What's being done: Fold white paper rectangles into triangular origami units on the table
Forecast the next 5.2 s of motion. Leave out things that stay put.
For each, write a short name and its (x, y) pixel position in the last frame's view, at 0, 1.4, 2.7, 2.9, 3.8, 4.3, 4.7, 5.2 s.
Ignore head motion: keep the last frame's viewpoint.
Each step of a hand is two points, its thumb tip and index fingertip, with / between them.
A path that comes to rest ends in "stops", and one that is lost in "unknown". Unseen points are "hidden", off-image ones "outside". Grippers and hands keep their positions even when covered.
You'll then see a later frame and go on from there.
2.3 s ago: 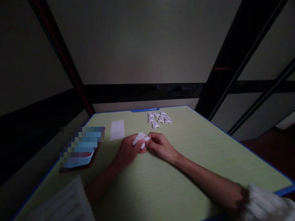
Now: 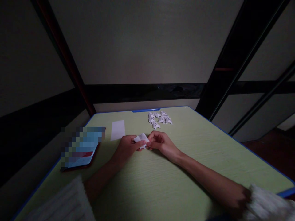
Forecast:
right hand: (145, 144)/(149, 143) (148, 139)/(153, 135) (148, 141)/(150, 142) (149, 142)/(148, 143) (149, 143)/(148, 145) (146, 141)/(152, 141) (149, 140)/(151, 142) (151, 139)/(151, 140)

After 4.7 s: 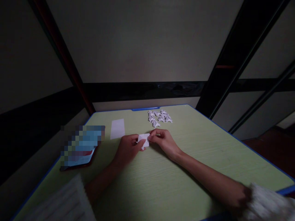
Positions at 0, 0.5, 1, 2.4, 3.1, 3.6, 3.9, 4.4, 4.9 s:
folded white origami paper: (144, 141) (145, 140) (144, 140) (144, 146) (142, 143) (144, 147) stops
left hand: (146, 141)/(147, 143) (148, 142)/(149, 140) (148, 141)/(149, 139) (149, 146)/(147, 149) (148, 142)/(146, 145) (149, 146)/(146, 150) stops
right hand: (148, 138)/(151, 140) (150, 137)/(151, 139) (150, 137)/(151, 139) (148, 144)/(153, 148) (146, 141)/(149, 143) (149, 144)/(146, 145) (150, 142)/(147, 144) (148, 145)/(148, 145) (146, 141)/(148, 142)

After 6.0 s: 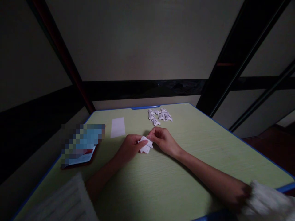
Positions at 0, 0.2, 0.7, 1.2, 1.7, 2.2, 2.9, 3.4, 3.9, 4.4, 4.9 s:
folded white origami paper: (146, 145) (145, 145) (147, 147) (145, 142) (148, 147) (144, 140) (145, 134) stops
left hand: (148, 141)/(148, 148) (148, 141)/(147, 148) (150, 144)/(148, 149) (151, 143)/(151, 146) (153, 149)/(152, 153) (149, 140)/(148, 145) (144, 134)/(146, 134) (145, 137)/(146, 135) stops
right hand: (147, 136)/(151, 139) (147, 135)/(150, 138) (150, 143)/(153, 145) (148, 138)/(152, 141) (151, 141)/(154, 147) (149, 143)/(151, 142) (153, 140)/(148, 141) (148, 142)/(146, 142) (147, 138)/(148, 140) (150, 131)/(151, 132) (146, 140)/(149, 141)

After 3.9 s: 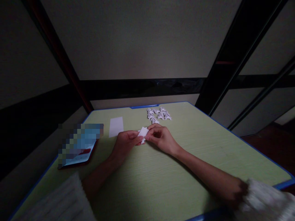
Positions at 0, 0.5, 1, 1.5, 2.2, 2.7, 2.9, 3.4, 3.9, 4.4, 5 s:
folded white origami paper: (143, 134) (143, 133) (144, 133) (145, 135) (147, 137) (147, 137) (146, 137) (147, 142) (146, 139) stops
left hand: (144, 138)/(145, 137) (144, 138)/(144, 135) (144, 138)/(145, 135) (145, 140)/(145, 136) (147, 145)/(143, 133) (146, 143)/(143, 131) (148, 144)/(144, 129) (147, 148)/(145, 141) (146, 139)/(143, 137) (144, 136)/(144, 134) (144, 138)/(148, 140)
right hand: (145, 137)/(147, 139) (149, 130)/(150, 131) (145, 139)/(148, 140) (146, 140)/(149, 143) (143, 142)/(147, 142) (143, 141)/(148, 143) (145, 140)/(146, 142) (145, 138)/(147, 136) (145, 137)/(147, 133) (147, 133)/(148, 133) (148, 132)/(149, 132)

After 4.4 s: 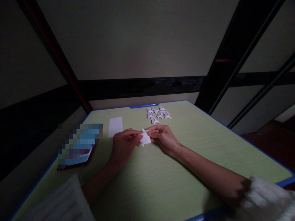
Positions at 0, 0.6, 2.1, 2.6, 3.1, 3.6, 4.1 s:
left hand: (143, 136)/(144, 134) (144, 138)/(148, 139) (144, 140)/(146, 142) (145, 140)/(146, 144) (145, 139)/(145, 142) (146, 139)/(147, 143) (146, 140)/(148, 143)
right hand: (147, 132)/(148, 132) (148, 131)/(149, 131) (145, 144)/(148, 136) (145, 142)/(148, 135) (147, 135)/(147, 136) (144, 136)/(148, 137) (146, 133)/(149, 137)

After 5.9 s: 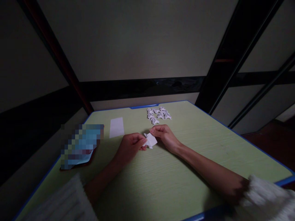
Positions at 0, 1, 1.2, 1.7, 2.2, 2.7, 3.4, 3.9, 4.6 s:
folded white origami paper: (150, 141) (148, 142) (146, 143) (149, 137) (147, 136) (150, 138) (143, 130) (146, 135) (145, 136)
left hand: (147, 140)/(147, 144) (147, 139)/(148, 146) (146, 139)/(145, 145) (148, 137)/(148, 144) (145, 138)/(143, 145) (146, 140)/(145, 149) (147, 135)/(148, 136) (144, 135)/(143, 136) (140, 132)/(143, 134)
right hand: (149, 131)/(152, 137) (146, 134)/(148, 137) (145, 134)/(148, 140) (150, 129)/(151, 135) (144, 139)/(149, 132) (148, 136)/(150, 129) (147, 132)/(150, 132) (145, 135)/(148, 133) (147, 135)/(144, 135)

